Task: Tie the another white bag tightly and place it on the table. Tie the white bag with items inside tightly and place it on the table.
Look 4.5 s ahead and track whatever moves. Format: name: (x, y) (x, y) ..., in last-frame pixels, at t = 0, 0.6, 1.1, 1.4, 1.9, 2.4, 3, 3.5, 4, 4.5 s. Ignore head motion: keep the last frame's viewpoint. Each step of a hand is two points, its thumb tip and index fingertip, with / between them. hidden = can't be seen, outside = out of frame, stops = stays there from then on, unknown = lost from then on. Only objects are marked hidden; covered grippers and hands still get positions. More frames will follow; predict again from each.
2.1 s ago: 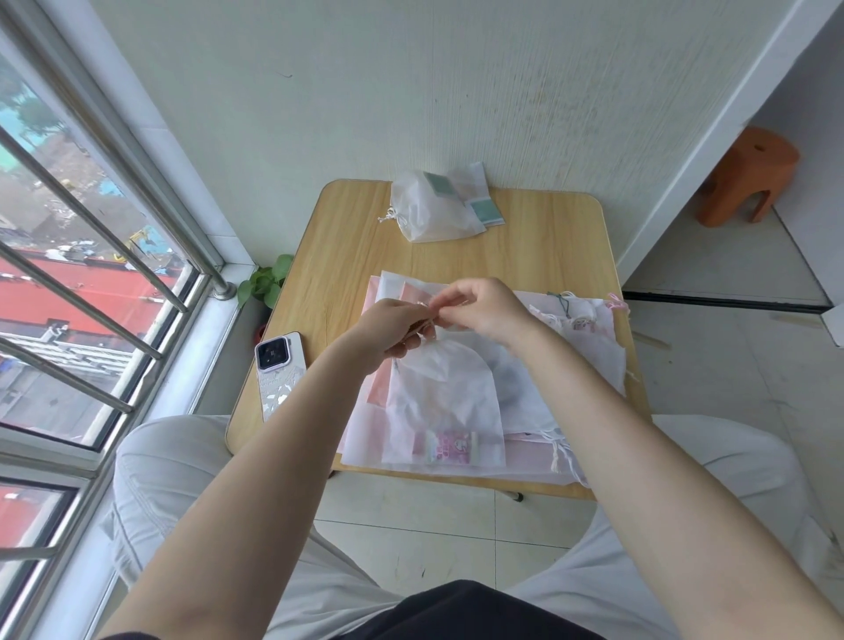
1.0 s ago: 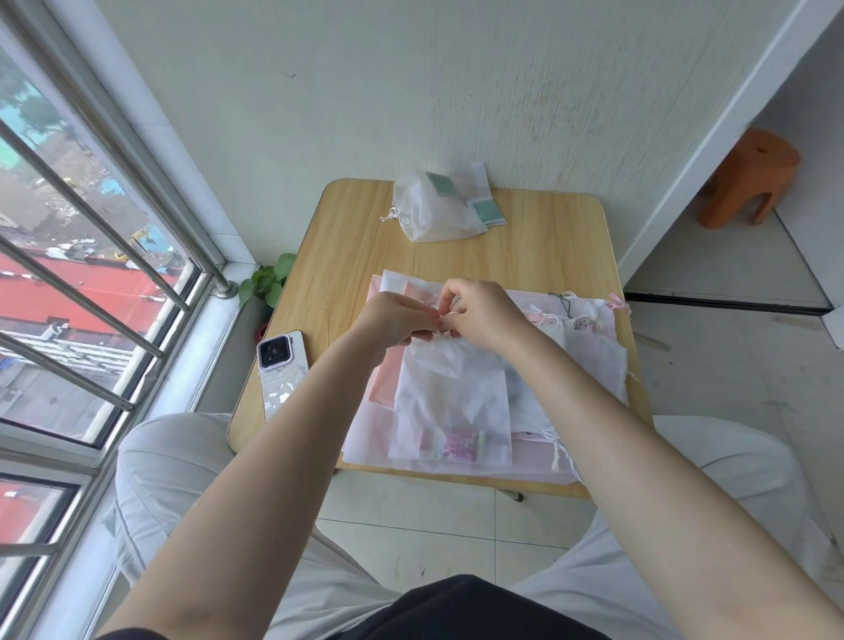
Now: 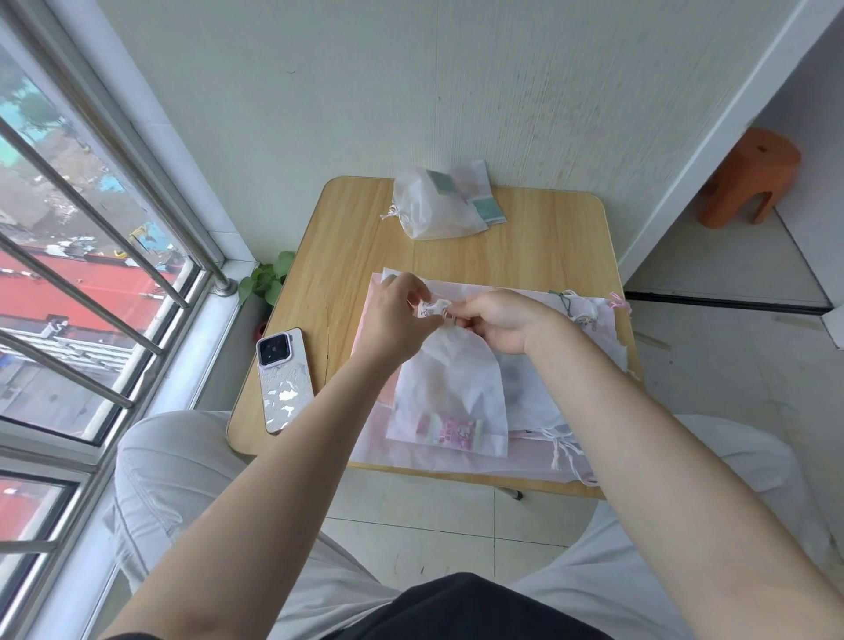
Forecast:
white drawstring bag with pink item: (450, 391) (447, 378) (460, 350) (446, 233) (428, 200) stops
white drawstring bag with tan items: (525, 383) (525, 383) (525, 383) (525, 383) (525, 383) (501, 385) (460, 373) (418, 387) (413, 388) (439, 387)
left hand: (440, 318)/(428, 303) (398, 304)/(395, 311) (454, 298)/(446, 288) (415, 205)/(401, 214) (404, 215)/(400, 221) (478, 337)/(479, 341) (451, 328)/(433, 329) (401, 302)/(410, 305) (329, 303)/(335, 315) (356, 290)/(357, 319)
right hand: (447, 313)/(447, 318) (477, 305)/(473, 304) (464, 251)/(459, 253) (467, 188)/(474, 175) (450, 223)/(447, 231) (535, 338)/(541, 322) (461, 288)/(451, 292) (416, 317)/(418, 316) (445, 291)/(469, 319) (483, 281)/(485, 281)

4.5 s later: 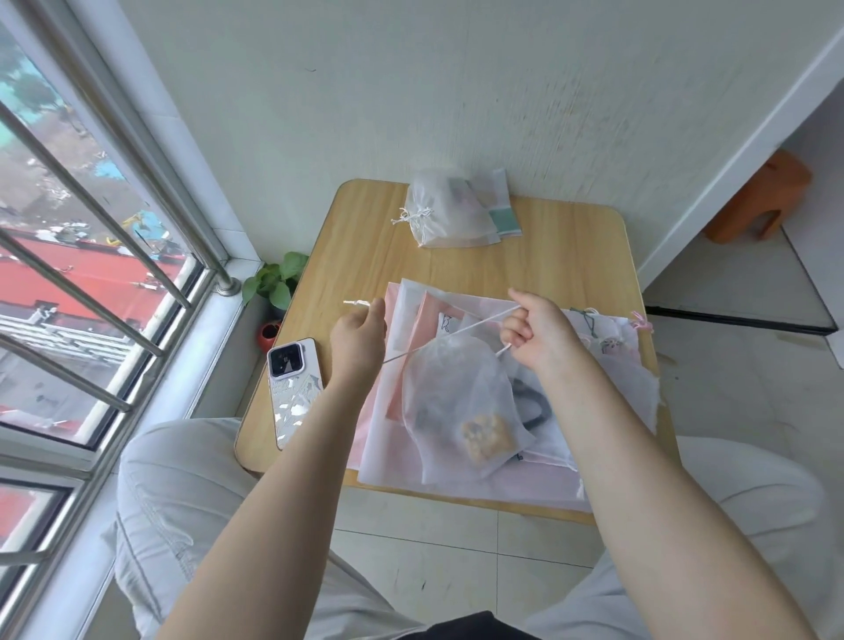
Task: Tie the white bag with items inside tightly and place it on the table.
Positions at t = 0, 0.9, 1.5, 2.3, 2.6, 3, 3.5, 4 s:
left hand: (376, 303)/(377, 334) (413, 341)/(421, 332) (392, 303)/(394, 297) (431, 306)/(448, 317) (469, 321)/(480, 337) (445, 304)/(458, 322) (448, 331)/(450, 323) (438, 321)/(442, 315)
right hand: (508, 298)/(510, 298) (469, 325)/(421, 321) (451, 333)/(436, 340) (465, 300)/(451, 286) (455, 281)/(436, 275) (463, 303)/(458, 300) (458, 325)/(460, 332) (454, 324)/(441, 317)

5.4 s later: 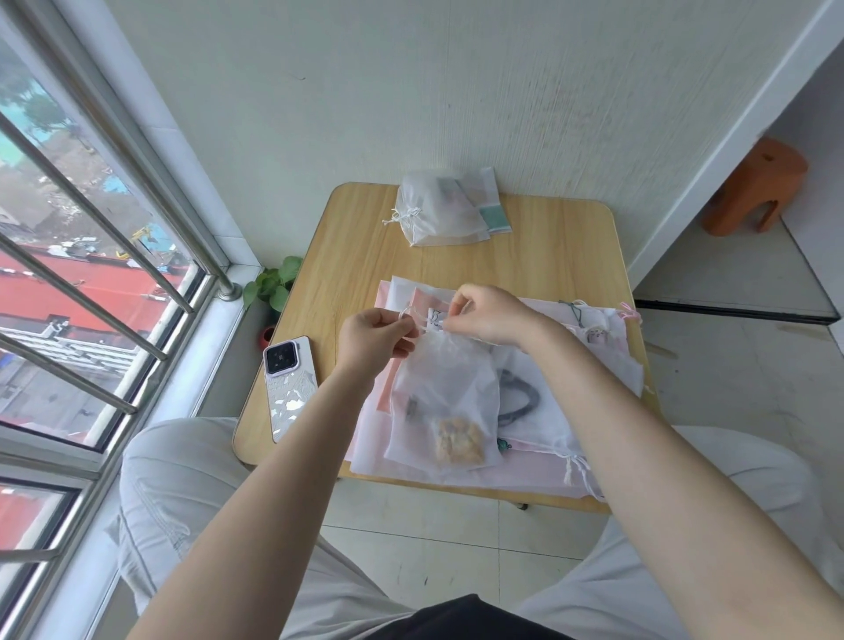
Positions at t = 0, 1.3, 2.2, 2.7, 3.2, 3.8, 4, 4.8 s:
white drawstring bag with tan items: (446, 402) (436, 412) (448, 411) (450, 410) (453, 419) (449, 415) (448, 412) (442, 405)
left hand: (407, 321)/(407, 330) (430, 319)/(440, 325) (427, 313)/(433, 327) (421, 323)/(427, 320) (442, 325)/(428, 322) (435, 339)/(430, 334) (438, 334)/(432, 327) (439, 323)/(432, 327)
right hand: (444, 325)/(453, 321) (431, 343)/(441, 344) (432, 314)/(423, 305) (442, 328)/(443, 322) (445, 341)/(448, 330) (445, 329)/(439, 326) stops

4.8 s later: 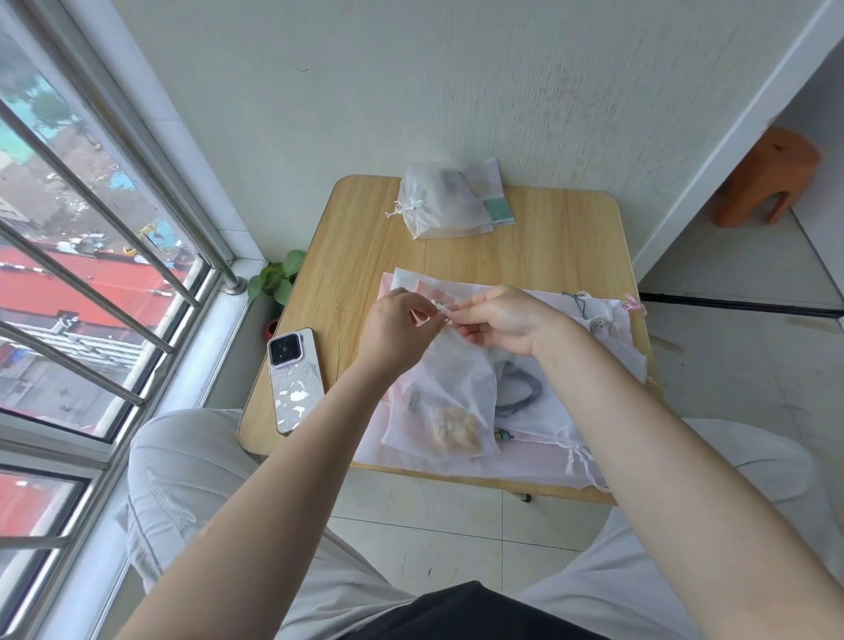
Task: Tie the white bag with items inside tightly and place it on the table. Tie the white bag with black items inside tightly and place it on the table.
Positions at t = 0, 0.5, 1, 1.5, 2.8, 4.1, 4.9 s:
white drawstring bag with tan items: (444, 395) (444, 387) (446, 368) (454, 190) (444, 199) stops
white drawstring bag with black item: (525, 392) (525, 392) (525, 392) (525, 392) (505, 370) (475, 360) (440, 388)
left hand: (442, 314)/(435, 318) (417, 319)/(408, 331) (450, 328)/(438, 307) (421, 178)/(419, 188) (432, 296)/(433, 300) (439, 328)/(436, 329) (383, 288)/(384, 303)
right hand: (447, 319)/(444, 317) (474, 299)/(477, 300) (441, 267)/(445, 268) (470, 152)/(465, 143) (535, 315)/(525, 303) (509, 288)/(500, 284) (428, 314)/(454, 319)

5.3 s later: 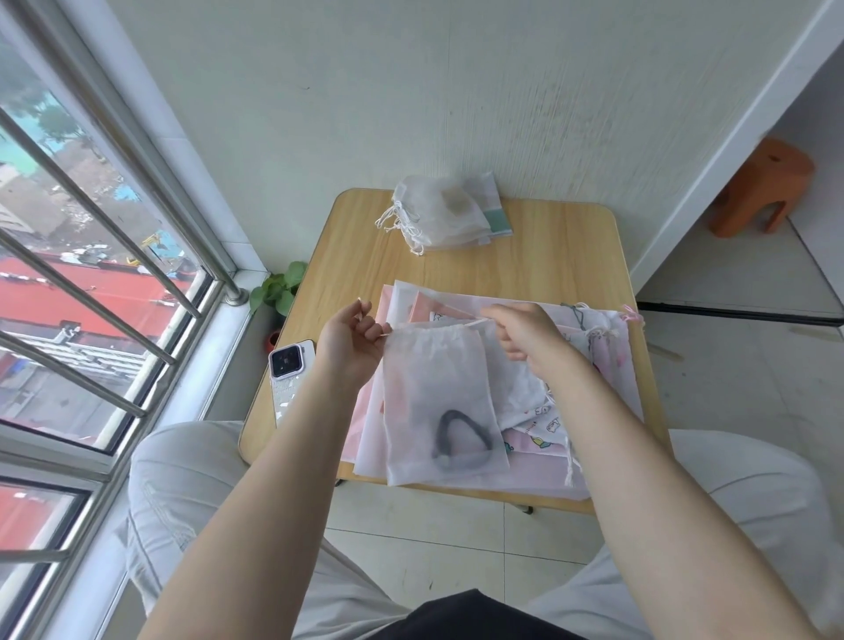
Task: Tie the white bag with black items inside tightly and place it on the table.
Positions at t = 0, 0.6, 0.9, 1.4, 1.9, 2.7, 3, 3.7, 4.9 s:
white drawstring bag with black item: (440, 404) (459, 423) (460, 409) (461, 417) (461, 421) (460, 416) (460, 417) (454, 409) (454, 405)
left hand: (366, 306)/(370, 313) (379, 315)/(392, 327) (397, 280)/(399, 280) (438, 338)/(409, 355) (453, 326)/(457, 339) (454, 320)/(460, 329) (462, 337)/(460, 332) (446, 326)/(448, 319) (447, 319)/(442, 329)
right hand: (484, 310)/(503, 319) (497, 301)/(496, 311) (500, 271)/(502, 274) (447, 339)/(478, 352) (455, 333)/(461, 347) (464, 325)/(471, 337) (457, 341)/(462, 346) (459, 330)/(455, 322) (503, 275)/(513, 294)

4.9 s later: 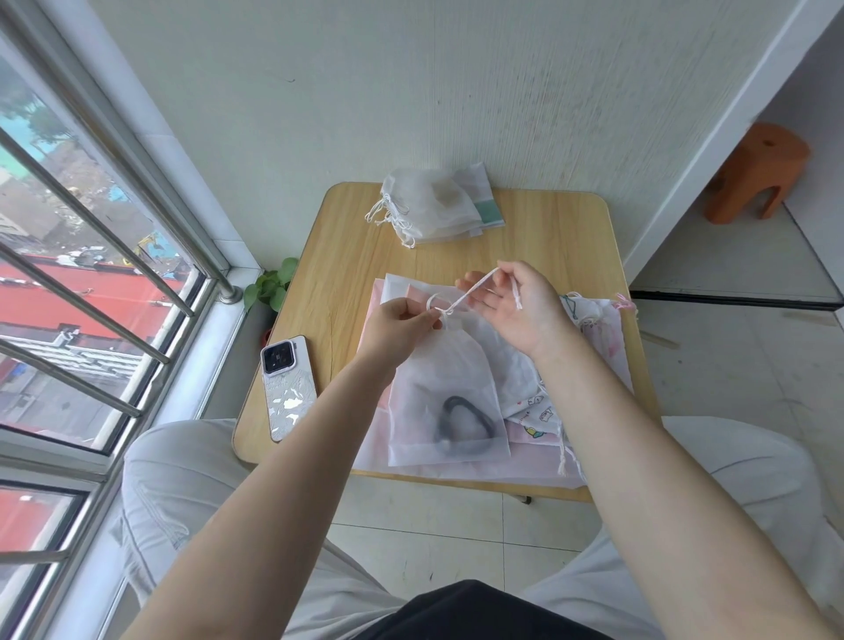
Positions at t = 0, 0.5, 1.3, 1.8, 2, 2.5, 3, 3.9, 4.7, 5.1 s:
left hand: (437, 311)/(432, 321) (412, 320)/(410, 325) (420, 319)/(443, 319) (425, 325)/(406, 349) (422, 339)/(419, 344) (425, 302)/(427, 327) (442, 319)/(427, 340) (438, 320)/(441, 339) (445, 318)/(432, 317) (445, 329)/(436, 317)
right hand: (492, 266)/(502, 284) (477, 292)/(488, 295) (441, 334)/(443, 334) (445, 332)/(449, 338) (447, 333)/(451, 338) (448, 332)/(450, 336) (455, 333)/(468, 343) (454, 322)/(448, 323) (446, 330)/(455, 320) (447, 318)/(445, 315)

